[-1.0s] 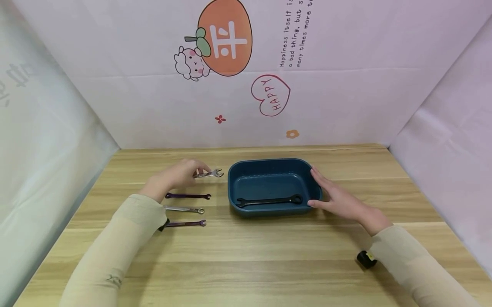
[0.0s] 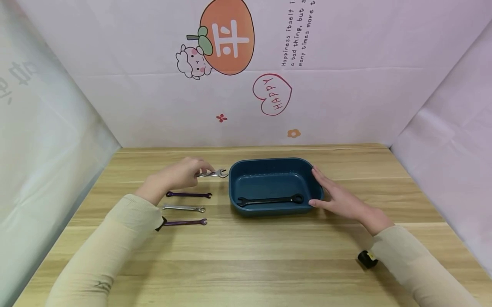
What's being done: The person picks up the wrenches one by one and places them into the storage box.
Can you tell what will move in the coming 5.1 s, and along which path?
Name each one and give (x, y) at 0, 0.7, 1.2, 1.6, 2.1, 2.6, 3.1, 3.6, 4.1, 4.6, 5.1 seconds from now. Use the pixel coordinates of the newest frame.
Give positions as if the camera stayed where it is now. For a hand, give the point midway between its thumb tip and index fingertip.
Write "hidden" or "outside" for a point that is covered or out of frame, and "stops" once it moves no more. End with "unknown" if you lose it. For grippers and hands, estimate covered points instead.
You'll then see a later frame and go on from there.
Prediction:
silver double open-end wrench: (204, 175) (213, 174) (224, 175) (235, 176) (245, 176) (258, 179) (268, 179) (274, 181) (273, 187) (272, 191) (273, 192)
left hand: (209, 175) (219, 175) (230, 176) (244, 177) (252, 176) (265, 179) (274, 181) (281, 182) (281, 187) (281, 190) (281, 192)

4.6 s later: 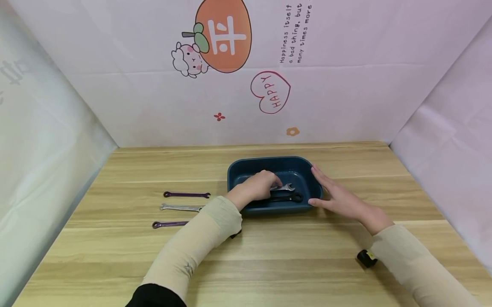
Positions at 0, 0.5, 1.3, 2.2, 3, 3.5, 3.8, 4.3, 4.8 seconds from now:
left hand: (280, 189) (280, 191) (280, 192) (279, 189) (278, 183) (267, 180) (258, 179) (240, 179) (221, 187)

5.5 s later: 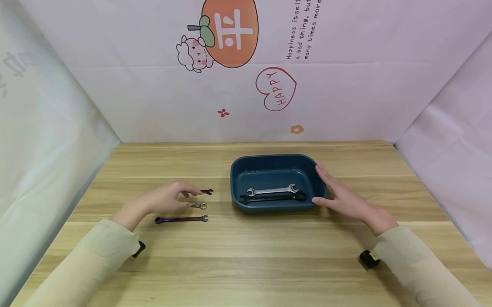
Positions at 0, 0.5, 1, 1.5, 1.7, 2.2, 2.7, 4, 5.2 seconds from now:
slim silver combination wrench: (189, 205) (187, 204) (185, 204) (183, 203) (183, 203) (184, 200) (185, 199) (192, 177) (223, 172)
left hand: (201, 200) (197, 206) (193, 204) (191, 203) (192, 203) (192, 202) (192, 199) (204, 178) (236, 172)

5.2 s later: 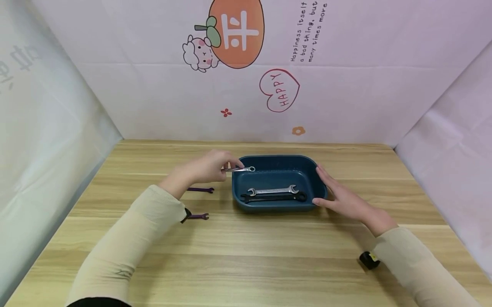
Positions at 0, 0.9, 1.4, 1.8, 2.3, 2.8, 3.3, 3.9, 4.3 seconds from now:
slim silver combination wrench: (232, 170) (257, 174) (267, 174) (272, 175) (273, 176) (272, 179) (269, 183) stops
left hand: (238, 171) (263, 175) (273, 176) (278, 177) (280, 178) (281, 180) (279, 185) stops

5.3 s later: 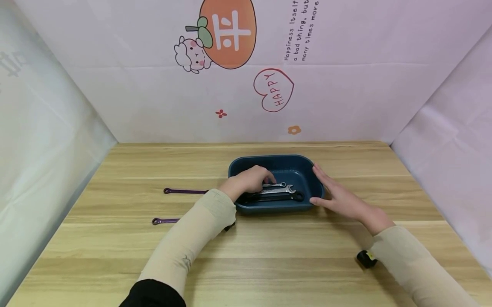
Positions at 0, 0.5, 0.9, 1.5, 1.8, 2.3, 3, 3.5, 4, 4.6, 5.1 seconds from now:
left hand: (272, 185) (271, 185) (275, 183) (276, 179) (271, 180) (258, 180) (226, 176) (207, 184) (196, 188) (192, 190) (193, 192)

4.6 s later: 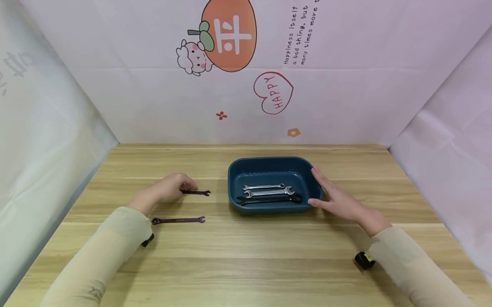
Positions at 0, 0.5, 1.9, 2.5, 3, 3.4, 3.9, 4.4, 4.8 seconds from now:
short purple wrench: (188, 192) (187, 192) (193, 188) (194, 180) (195, 171) (200, 167) (213, 168) (227, 165) (237, 165)
left hand: (192, 191) (193, 192) (196, 189) (200, 183) (202, 175) (206, 171) (221, 171) (235, 168) (246, 167)

